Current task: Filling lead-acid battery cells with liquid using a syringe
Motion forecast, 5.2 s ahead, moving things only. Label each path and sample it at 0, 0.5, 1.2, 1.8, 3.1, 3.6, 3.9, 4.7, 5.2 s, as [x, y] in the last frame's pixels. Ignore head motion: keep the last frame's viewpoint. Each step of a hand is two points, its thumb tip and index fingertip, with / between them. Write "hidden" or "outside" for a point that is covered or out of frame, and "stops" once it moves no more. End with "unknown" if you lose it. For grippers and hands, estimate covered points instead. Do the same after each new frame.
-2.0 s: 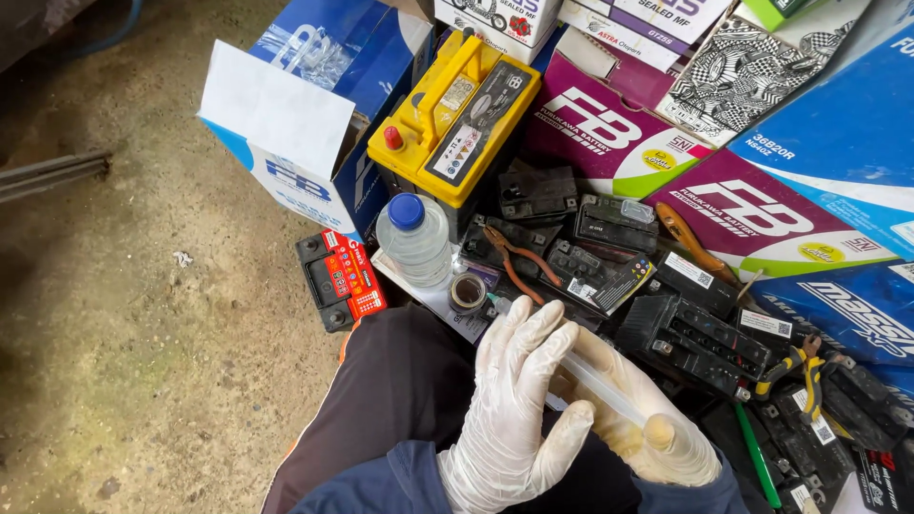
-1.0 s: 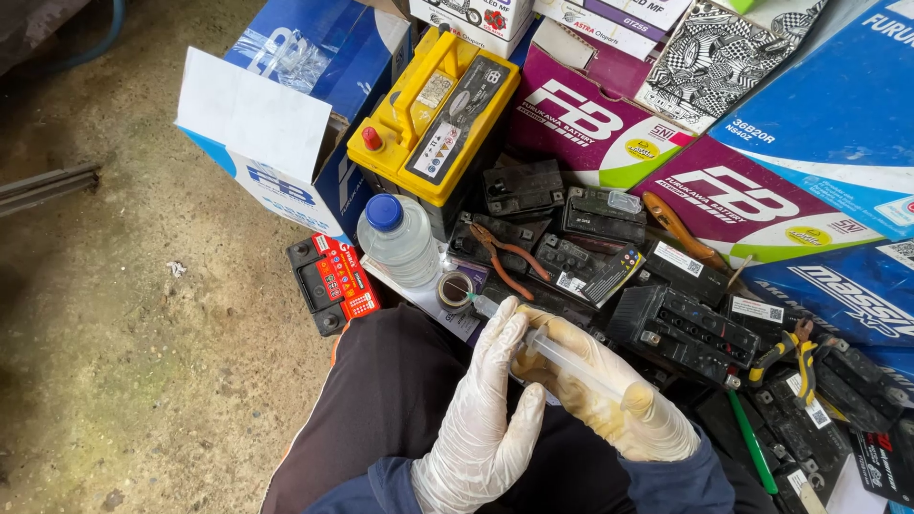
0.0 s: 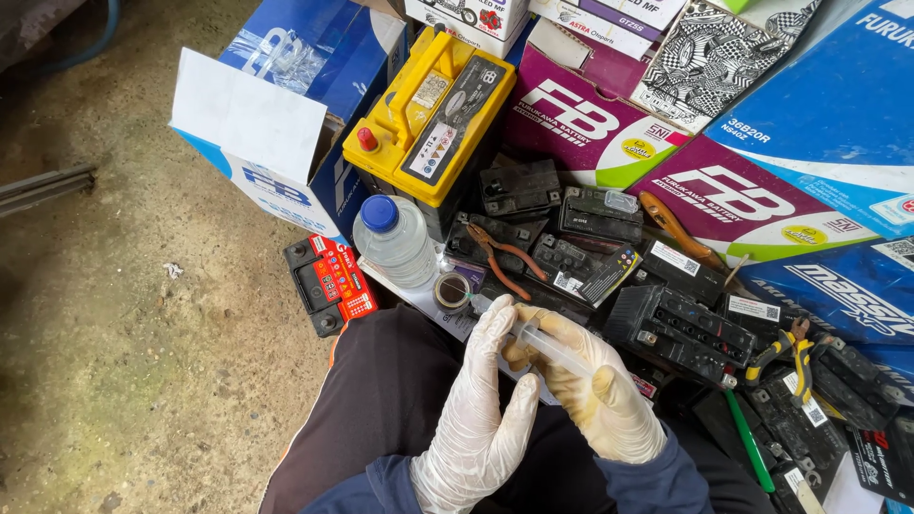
clear plastic syringe with green needle hub: [536, 340] [530, 336] [534, 330] [698, 327] [901, 317] [877, 320] [868, 323] [840, 325] [839, 327]
left hand: [530, 379]/[507, 311] [533, 383]/[511, 314] [557, 393]/[540, 328] [674, 356]/[705, 316] [877, 339]/[907, 298] [852, 340]/[876, 309] [858, 347]/[872, 319] [831, 344]/[837, 311] [843, 318]/[844, 308]
right hand: [606, 374]/[507, 314] [586, 363]/[513, 313] [541, 344]/[525, 320] [715, 316]/[675, 299] outside [911, 308]/[903, 276] [897, 311]/[880, 278] [867, 302]/[858, 269] [865, 311]/[857, 283]

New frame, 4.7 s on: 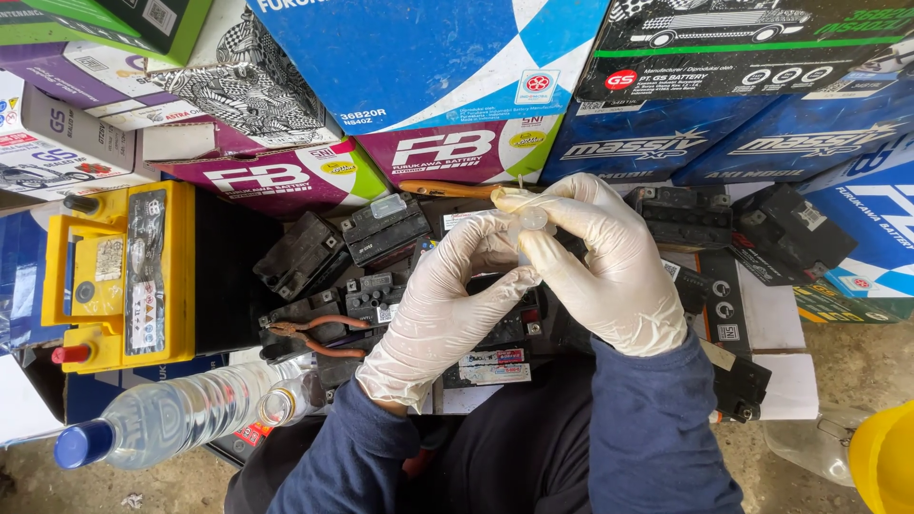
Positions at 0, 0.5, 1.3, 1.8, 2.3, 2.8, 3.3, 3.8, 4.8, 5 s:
clear plastic syringe with green needle hub: [528, 254] [529, 256] [526, 252] [512, 231] [505, 233] [502, 231] [500, 225] [504, 229] [518, 241] [518, 235]
left hand: [535, 275]/[530, 234] [518, 252]/[535, 227] [502, 241]/[524, 208] [495, 241]/[514, 212] [487, 238]/[512, 211] [484, 237]/[511, 209] [484, 238]/[511, 212] [487, 234]/[514, 201] [501, 233]/[494, 208] [493, 219]/[536, 190]
right hand: [525, 223]/[502, 196] [533, 231]/[516, 205] [523, 229]/[508, 201] [512, 229]/[502, 208] [505, 227]/[492, 207] [501, 224]/[488, 190] [500, 223]/[484, 191] [501, 230]/[484, 209] [519, 225]/[494, 212] [524, 217]/[503, 211]

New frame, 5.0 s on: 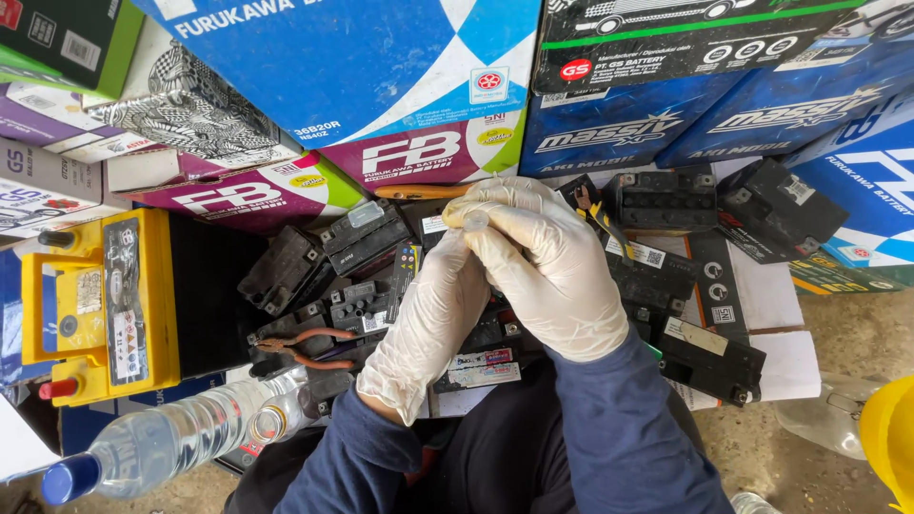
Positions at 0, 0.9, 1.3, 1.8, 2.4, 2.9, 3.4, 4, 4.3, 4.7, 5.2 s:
clear plastic syringe with green needle hub: [480, 237] [490, 261] [503, 277] [492, 261] [516, 272] [470, 262] [376, 259] [388, 303] [390, 319] [384, 299] [312, 305]
left hand: [457, 222]/[501, 187] [475, 249]/[520, 212] [489, 260]/[533, 225] [487, 251]/[507, 261] [497, 275]/[531, 299] [463, 268]/[499, 299] [360, 249]/[424, 287] [368, 289]/[418, 282] [391, 338]/[384, 282] [399, 311]/[380, 256] [376, 398]/[386, 387]
right hand: [475, 221]/[455, 216] [476, 236]/[454, 225] [488, 258]/[465, 252] [475, 235]/[461, 233] [519, 222]/[497, 219] [511, 270]/[497, 205] [557, 214]/[528, 176] [457, 308]/[383, 223] [416, 327]/[351, 249] [388, 319]/[360, 246] [359, 330]/[338, 289]

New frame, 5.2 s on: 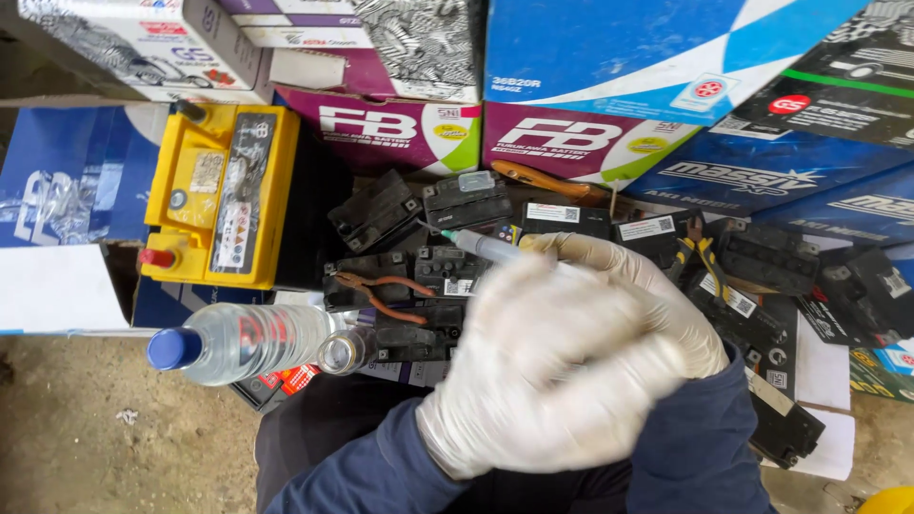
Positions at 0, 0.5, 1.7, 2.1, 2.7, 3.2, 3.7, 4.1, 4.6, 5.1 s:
clear plastic syringe with green needle hub: [507, 253] [420, 344] [393, 359] [394, 358] [397, 355] [402, 329] [416, 312] [402, 330] [399, 328] [528, 249]
left hand: [649, 356]/[681, 349] outside/[749, 472] [700, 485]/[733, 480] [688, 476]/[708, 484] [685, 480]/[688, 491] [688, 487]/[702, 496] [688, 489]/[706, 497] [665, 492]/[681, 490] [667, 492]/[684, 492] [681, 473]/[669, 461]
right hand: [587, 289]/[514, 246] [469, 347]/[421, 332] [419, 359]/[387, 353] [419, 361]/[390, 351] [419, 356]/[393, 350] [443, 334]/[401, 321] [448, 339]/[411, 303] [411, 367]/[383, 330] [414, 386]/[382, 339] [561, 260]/[540, 228]

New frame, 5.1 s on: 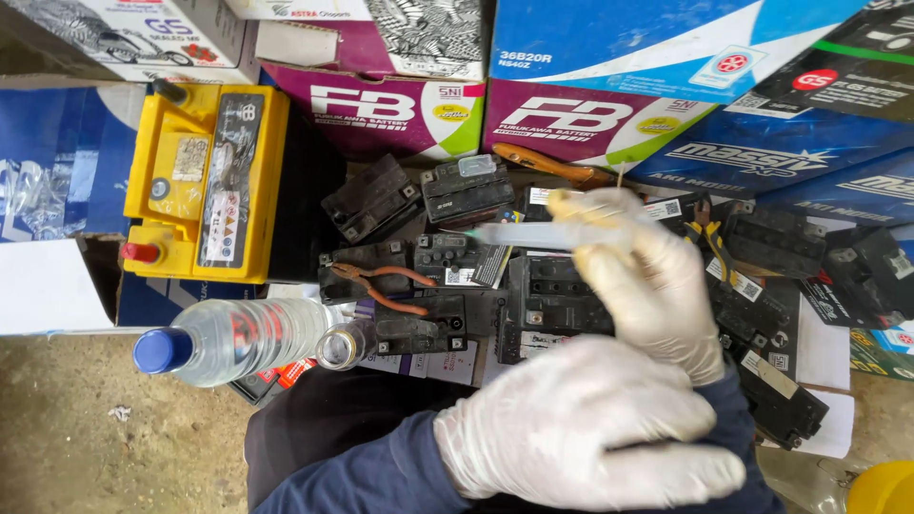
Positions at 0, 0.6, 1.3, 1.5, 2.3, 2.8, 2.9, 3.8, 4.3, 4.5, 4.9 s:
clear plastic syringe with green needle hub: [543, 234] [753, 242] [749, 241] [752, 242] [712, 243] [701, 249] [698, 248] [691, 238] [732, 246] [725, 247] [734, 247]
left hand: [715, 467]/[703, 455] [635, 241]/[670, 212] [661, 235]/[697, 218] [660, 234]/[695, 217] [667, 234]/[695, 219] [677, 229]/[695, 226] [680, 228]/[694, 199] [645, 208]/[693, 191] [717, 234]/[738, 224] [702, 237]/[713, 209] [702, 234]/[713, 216]
right hand: [578, 246]/[555, 212] [823, 211]/[790, 187] [792, 217]/[763, 195] [799, 216]/[767, 198] [730, 214]/[712, 199] [719, 215]/[696, 209] [721, 215]/[697, 200] [757, 193]/[736, 178] [777, 201]/[739, 192] [785, 203]/[751, 193] [823, 192]/[787, 179]

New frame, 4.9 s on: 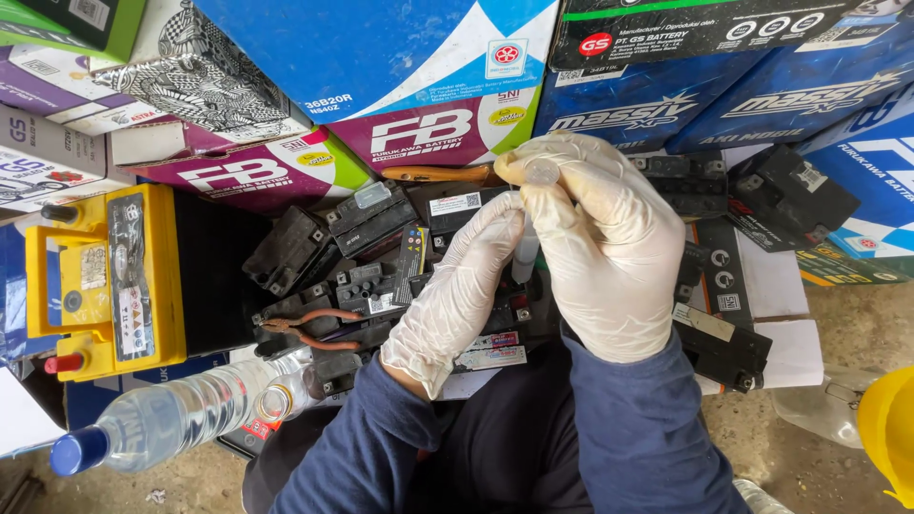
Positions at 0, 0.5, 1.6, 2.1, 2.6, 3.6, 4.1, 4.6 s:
clear plastic syringe with green needle hub: [530, 231] [551, 225] [391, 249] [322, 424] [254, 465] [277, 435] [269, 436] [242, 427]
left hand: [518, 222]/[542, 198] [527, 232]/[563, 256] [374, 280]/[404, 221] [328, 428]/[305, 385] [303, 502]/[230, 478] [318, 479]/[246, 433] [303, 469]/[243, 431] [288, 443]/[208, 432]
right hand: [539, 172]/[514, 167] [578, 149]/[540, 150] [544, 265]/[379, 235] [304, 458]/[298, 359] outside/[274, 448] [297, 448]/[288, 429] [286, 441]/[277, 428] [261, 455]/[234, 410]

